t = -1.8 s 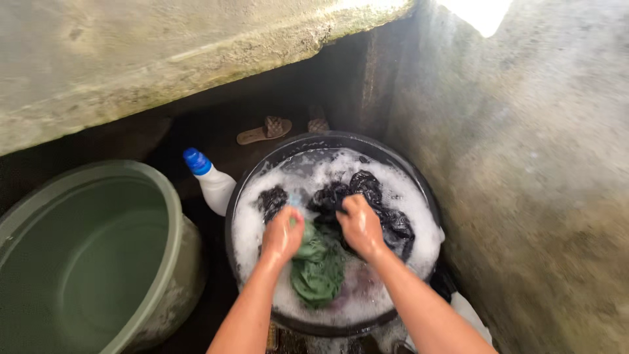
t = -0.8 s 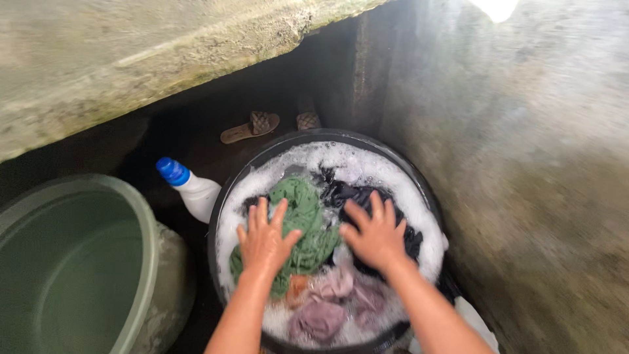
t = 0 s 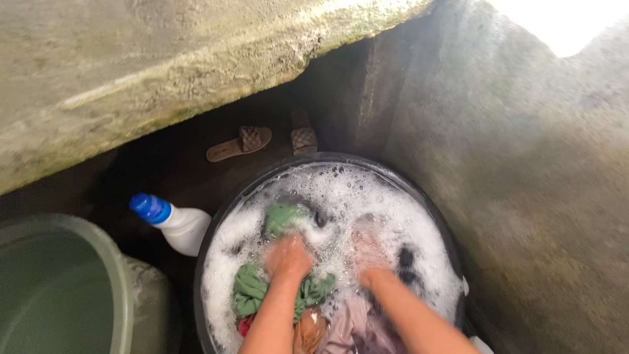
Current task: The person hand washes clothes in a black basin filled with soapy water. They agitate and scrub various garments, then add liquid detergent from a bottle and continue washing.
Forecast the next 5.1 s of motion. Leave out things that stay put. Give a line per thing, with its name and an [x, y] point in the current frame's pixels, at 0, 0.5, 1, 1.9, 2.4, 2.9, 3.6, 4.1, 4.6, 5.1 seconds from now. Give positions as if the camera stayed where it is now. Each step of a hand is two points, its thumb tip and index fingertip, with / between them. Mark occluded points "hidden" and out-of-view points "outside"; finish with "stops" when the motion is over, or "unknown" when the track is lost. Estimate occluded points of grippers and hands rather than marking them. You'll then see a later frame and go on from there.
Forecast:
light green dotted garment: [275, 275] [269, 312] [239, 294] stops
large black garment: [403, 264] [344, 260] [349, 270] [321, 277] [321, 277] [346, 281] [364, 309] [324, 240] [332, 257] [340, 301]
bright pink garment: hidden hidden [371, 220] [371, 220] [365, 242] [358, 263] outside [357, 300] stops
white, red and blue garment: [245, 325] [245, 325] [245, 325] [295, 312] [301, 345] hidden hidden hidden [321, 343] [321, 343]
left hand: [303, 254]/[296, 242] [281, 240]/[280, 249] [344, 201]/[324, 174] [292, 317]/[272, 289] [295, 345]/[278, 321] [310, 298]/[307, 296] [184, 301]/[176, 290] [331, 238]/[307, 207] [320, 225]/[295, 214] [298, 198]/[271, 195]
right hand: [344, 252]/[348, 246] [313, 293]/[309, 279] [309, 306]/[305, 292] [325, 288]/[326, 300] [332, 211]/[342, 187] [338, 233]/[344, 225] [249, 307]/[236, 281] [327, 235]/[334, 215] [335, 228]/[337, 219] [356, 182]/[365, 181]

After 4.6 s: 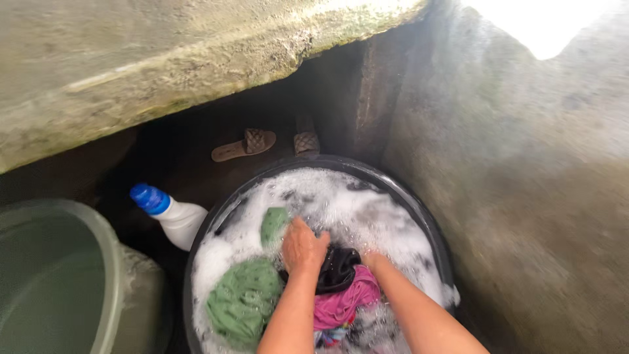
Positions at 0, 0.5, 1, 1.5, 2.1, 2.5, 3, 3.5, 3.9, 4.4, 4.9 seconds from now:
large black garment: [334, 267] [327, 292] [285, 245] [309, 276] [304, 256] [315, 272] [321, 265] [323, 282] [300, 325] [307, 322] [313, 322]
left hand: [325, 235]/[302, 222] [302, 207]/[276, 203] [219, 122]/[174, 123] [295, 236]/[262, 192] [309, 236]/[279, 201] [299, 286]/[292, 256] [273, 270]/[276, 265] [345, 236]/[329, 197] [295, 275]/[275, 260] [298, 320]/[275, 306] [286, 264]/[285, 267]
right hand: [340, 239]/[344, 230] [360, 194]/[368, 194] [352, 103]/[367, 100] [331, 235]/[336, 203] [333, 244]/[337, 228] [342, 239]/[349, 221] outside/[304, 320] [295, 350]/[293, 333] [320, 321]/[307, 326] [342, 219]/[359, 214] [330, 248]/[332, 232]

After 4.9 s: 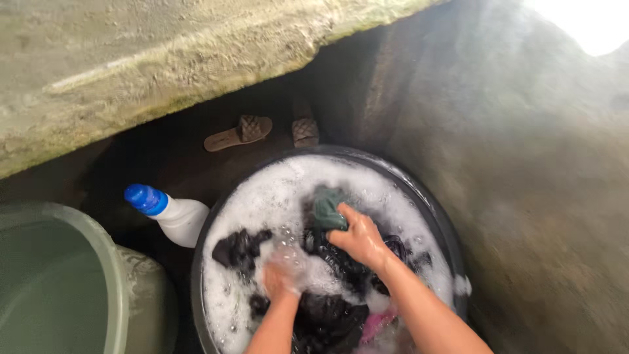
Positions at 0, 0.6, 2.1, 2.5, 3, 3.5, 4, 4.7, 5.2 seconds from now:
large black garment: [319, 315] [280, 300] [266, 283] stops
dark green garment: [330, 208] [342, 298] [303, 340] [366, 309] [361, 218] [361, 207] [389, 244] [423, 279] [349, 211]
left hand: [287, 256]/[285, 258] [277, 245]/[268, 243] [278, 296]/[275, 282] [299, 173]/[298, 150] [329, 264]/[323, 230] [338, 246]/[329, 236] [356, 184]/[344, 186] [279, 217]/[287, 216] [330, 222]/[333, 216]
right hand: [335, 239]/[335, 222] outside [300, 270]/[300, 270] [425, 153]/[429, 154] [342, 227]/[340, 203] [347, 253]/[346, 250] [368, 234]/[374, 210] [489, 161]/[479, 141] [356, 238]/[352, 218]

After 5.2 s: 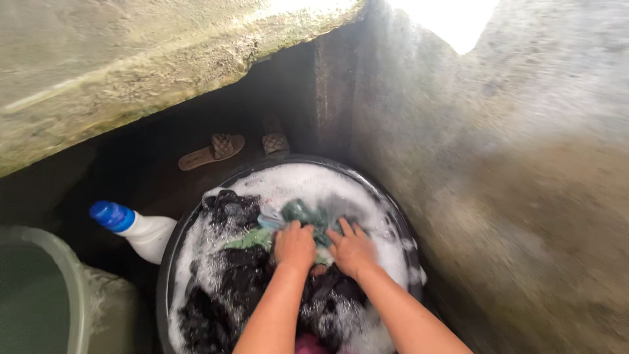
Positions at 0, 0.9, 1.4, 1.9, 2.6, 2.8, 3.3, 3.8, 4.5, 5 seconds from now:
white detergent bottle: [150, 237] [150, 237] [150, 237] [168, 229] [133, 214] [116, 231] outside [209, 296] [207, 270] [218, 272]
blue bottle cap: [102, 212] [102, 212] [102, 212] [135, 205] [126, 159] [131, 147] [304, 263] [425, 245] [432, 245] [441, 237]
dark green garment: [314, 221] [325, 221] [287, 239] [265, 230] stops
left hand: [307, 235]/[311, 229] [271, 141]/[264, 138] [248, 190]/[240, 169] [195, 223]/[146, 242] [177, 183]/[146, 172] [190, 188]/[158, 161] [311, 294]/[279, 257] [275, 235]/[250, 205] [276, 226]/[248, 199] [277, 229]/[255, 212]
right hand: [335, 249]/[331, 231] [441, 123]/[429, 118] [367, 182]/[377, 161] [260, 279]/[266, 234] [265, 277]/[268, 235] [253, 250]/[264, 225] [293, 210]/[315, 202] [367, 181]/[382, 176] [371, 192]/[385, 184] [372, 192]/[387, 181]

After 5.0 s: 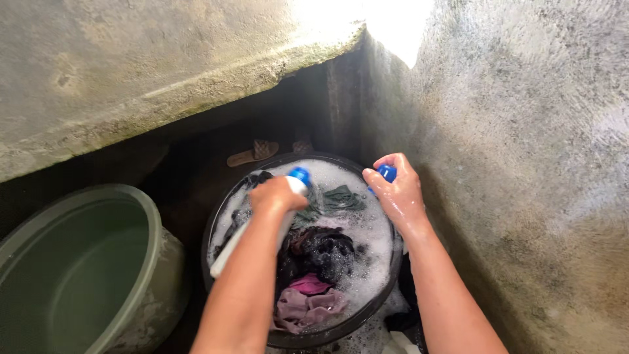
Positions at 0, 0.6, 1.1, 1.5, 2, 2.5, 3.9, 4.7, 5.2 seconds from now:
white detergent bottle: [258, 228] [290, 264] [282, 251] [274, 241] [207, 174] [216, 207] [206, 217] stops
blue bottle cap: [385, 174] [367, 176] [335, 180] [322, 179] [233, 134] [202, 187] [184, 192] stops
dark green garment: [332, 202] [332, 202] [332, 202] [332, 202] [332, 202] [335, 224] [342, 196] [342, 218] [315, 200]
left hand: [300, 208]/[285, 197] [322, 229]/[324, 207] [322, 237]/[317, 206] [321, 228]/[314, 194] [243, 165]/[220, 142] [225, 204]/[198, 197] [304, 192]/[308, 193] [340, 243]/[327, 229] [295, 168]/[297, 172]
right hand: [365, 173]/[377, 168] [365, 162]/[365, 153] [333, 174]/[329, 163] [325, 174]/[324, 161] [313, 206]/[320, 183] [328, 257]/[334, 250] [383, 154]/[383, 150] [337, 241]/[339, 239] [352, 236]/[356, 233]

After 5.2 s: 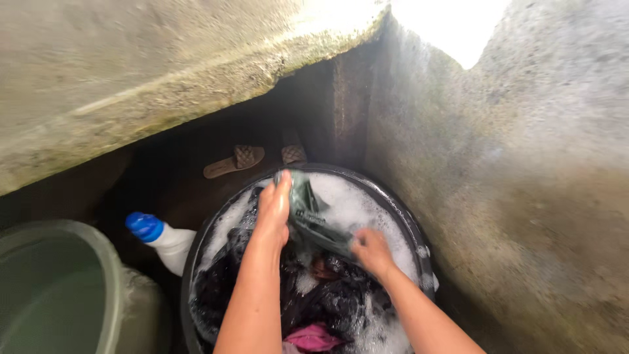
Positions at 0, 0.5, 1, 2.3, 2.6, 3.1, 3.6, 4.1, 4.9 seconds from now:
dark green garment: [314, 216] [348, 211] [355, 226] [344, 240] stops
bright pink garment: [313, 338] [313, 338] [313, 338] [313, 338] [313, 338] [313, 338] [333, 301] [352, 293] [378, 284]
mauve garment: outside outside outside outside outside outside outside outside [284, 347]
small black garment: [344, 295] [344, 295] [344, 295] [321, 302] [321, 287] [341, 267] [348, 252] [339, 250] [327, 247]
left hand: [287, 174]/[288, 177] [305, 178]/[304, 167] [314, 194]/[308, 194] [306, 216]/[303, 208] [287, 258]/[284, 253] [326, 293]/[292, 241] [337, 311]/[322, 262] [332, 302]/[330, 293] [313, 348]/[313, 343]
right hand: [353, 245]/[357, 241] [395, 87]/[397, 76] [389, 196]/[395, 190] [319, 280]/[332, 249] [333, 253]/[340, 230] [357, 223]/[363, 215] [337, 269]/[346, 259] [346, 244]/[349, 244] [351, 328]/[350, 320]

